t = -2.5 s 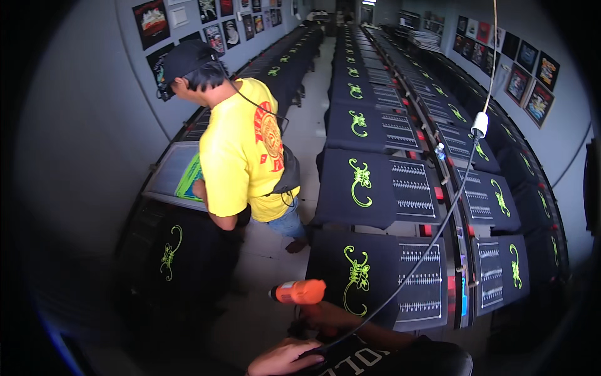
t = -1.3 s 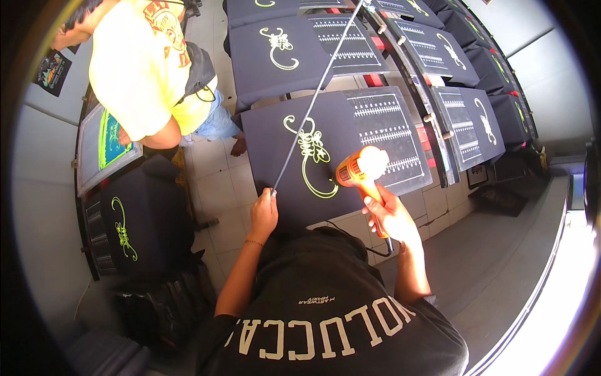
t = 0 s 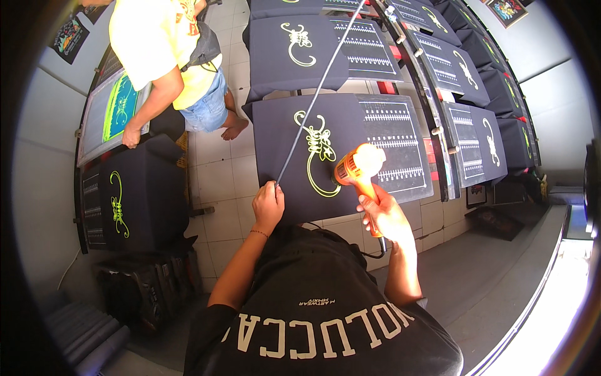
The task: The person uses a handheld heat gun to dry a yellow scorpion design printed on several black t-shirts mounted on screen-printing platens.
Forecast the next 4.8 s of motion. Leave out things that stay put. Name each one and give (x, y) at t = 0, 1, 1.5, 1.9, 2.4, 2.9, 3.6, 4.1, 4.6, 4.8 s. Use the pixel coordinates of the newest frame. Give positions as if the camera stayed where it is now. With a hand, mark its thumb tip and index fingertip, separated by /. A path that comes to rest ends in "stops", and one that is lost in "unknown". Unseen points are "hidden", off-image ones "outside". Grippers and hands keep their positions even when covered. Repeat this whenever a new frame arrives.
orange heat gun: (361, 166) (362, 169) (359, 193) (356, 203) (348, 205) (344, 211) (334, 215) (331, 213) (325, 213) (323, 211)
gray power cord with white plug: (317, 91) (319, 59) (278, 45) (303, 62) (325, 54) (306, 42) (311, 52) stops
left hand: (278, 188)/(275, 185) (264, 181)/(263, 179) (250, 148)/(251, 156) (267, 155)/(264, 156) (268, 161)/(266, 161) (289, 137)/(289, 138) (316, 115)/(324, 103) (317, 116)/(317, 111) (316, 113)/(314, 118) (315, 113)/(314, 117)
right hand: (360, 197)/(357, 193) (347, 196)/(348, 189) (334, 207)/(338, 206) (330, 212)/(335, 209) (321, 205)/(328, 206) (319, 207)/(321, 209) (308, 211)/(313, 212) (306, 210)/(311, 210) (300, 209)/(304, 210) (297, 208)/(301, 209)

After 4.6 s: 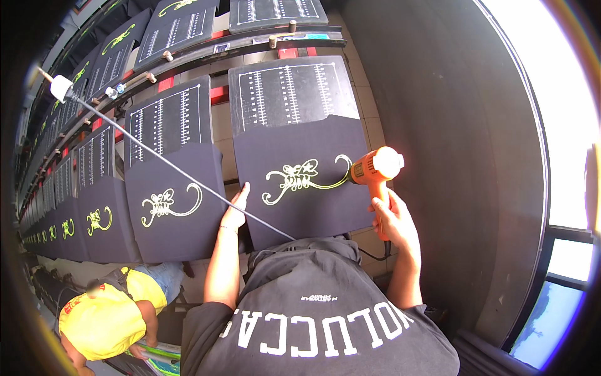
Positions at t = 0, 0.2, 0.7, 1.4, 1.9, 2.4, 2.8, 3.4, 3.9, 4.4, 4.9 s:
orange heat gun: (377, 168) (375, 171) (366, 177) (358, 177) (361, 181) (356, 182) (350, 179) (342, 175) (339, 169) (351, 164) (346, 160)
gray power cord with white plug: (174, 166) (174, 166) (174, 166) (174, 166) (174, 166) (174, 166) (174, 166) (174, 166) (174, 166) (151, 191) (137, 188)
left hand: (246, 182)/(251, 186) (246, 183)/(250, 186) (247, 182)/(255, 184) (247, 182)/(253, 187) (247, 181)/(255, 188) (248, 183)/(251, 188) (249, 182)/(254, 186) (248, 182)/(254, 185) (251, 188)/(241, 187) (232, 222)/(246, 220) (228, 240)/(237, 243)
right hand: (374, 198)/(372, 194) (373, 202)/(371, 198) (368, 208)/(365, 203) (358, 210)/(356, 206) (360, 218)/(363, 219) (353, 221)/(356, 220) (348, 219)/(350, 215) (341, 214)/(342, 209) (338, 205)/(342, 203) (349, 202)/(351, 201) (342, 197)/(343, 195)

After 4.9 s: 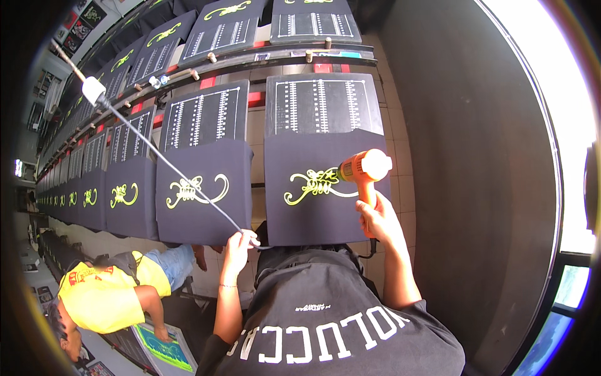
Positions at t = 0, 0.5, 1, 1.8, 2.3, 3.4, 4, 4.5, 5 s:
orange heat gun: (366, 169) (361, 163) (357, 165) (354, 173) (353, 182) (340, 187) (339, 176) (339, 167) (328, 166)
gray power cord with white plug: (171, 165) (163, 180) (151, 178) stops
left hand: (247, 231)/(255, 236) (237, 235)/(240, 243) (247, 213)/(249, 205) (276, 211)/(269, 189) (276, 224)/(269, 189) stops
right hand: (358, 204)/(360, 203) (351, 195)/(354, 197) (346, 195)/(348, 198) (339, 205)/(342, 206) (338, 213)/(342, 215) (331, 220)/(335, 222) (329, 208)/(334, 209) (331, 200)/(335, 202) (320, 200)/(326, 200)

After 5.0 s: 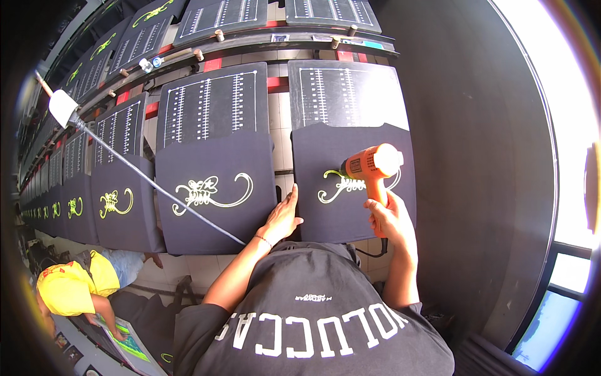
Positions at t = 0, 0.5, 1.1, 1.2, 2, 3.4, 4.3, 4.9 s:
orange heat gun: (374, 165) (377, 166) (387, 177) (388, 178) (382, 190) (372, 170) (350, 169) (350, 171)
gray power cord with white plug: (156, 185) (156, 185) (156, 185) (156, 185) (156, 185) (169, 179) (167, 187) (161, 198)
left hand: (299, 220)/(293, 184) (300, 221)/(293, 184) (300, 221)/(293, 183) (300, 221)/(293, 183) (297, 223)/(293, 183) (247, 225)/(253, 233) (266, 249)/(271, 247) (268, 222)/(278, 210)
right hand: (368, 201)/(371, 200) (369, 201)/(372, 200) (380, 211)/(382, 210) (381, 212)/(383, 210) (378, 225)/(378, 224) (365, 208)/(367, 207) (344, 208)/(349, 206) (342, 209)/(348, 209)

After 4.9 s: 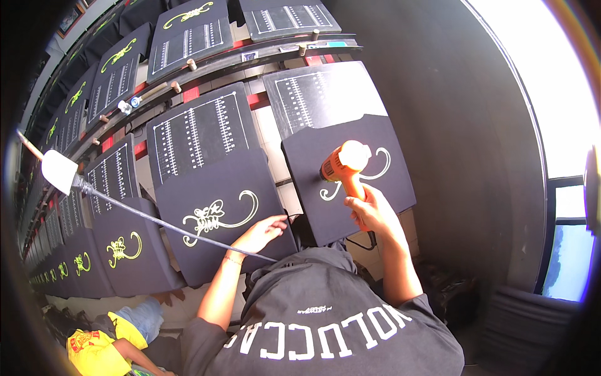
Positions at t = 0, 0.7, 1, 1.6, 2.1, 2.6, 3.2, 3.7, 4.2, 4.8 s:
orange heat gun: (346, 164) (354, 157) (363, 163) (362, 172) (370, 165) (384, 172) (362, 179) (360, 189) (351, 190) (346, 185)
left hand: (279, 231)/(285, 218) (302, 215)/(305, 201) stops
right hand: (347, 200)/(352, 199) (353, 192)/(356, 191) (362, 196)/(364, 196) (359, 205)/(362, 203) (366, 197)/(369, 198) (376, 205)/(377, 204) (361, 212)/(364, 211) (359, 224)/(361, 222) (351, 226)/(355, 224) (347, 222)/(348, 216)

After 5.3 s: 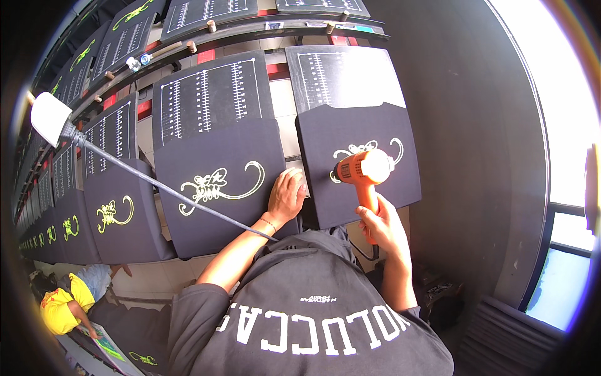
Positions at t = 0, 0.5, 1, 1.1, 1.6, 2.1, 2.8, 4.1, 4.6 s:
orange heat gun: (364, 170) (369, 180) (376, 163) (373, 155) (394, 154) (411, 168) (435, 165) (431, 144) (425, 162)
left hand: (303, 186)/(300, 175) (302, 183)/(296, 163) (297, 182)/(290, 161) (298, 183)/(290, 162) (243, 212)/(239, 202) (329, 155)/(318, 129) (347, 173)/(342, 148) (334, 185)/(324, 160) (334, 197)/(327, 172)
right hand: (359, 208)/(362, 205) (364, 217)/(365, 214) (371, 199)/(372, 193) (371, 192)/(370, 186) (389, 189)/(387, 181) (400, 199)/(400, 193) (421, 190)/(420, 187) (422, 166)/(420, 165) (418, 189)/(417, 190)

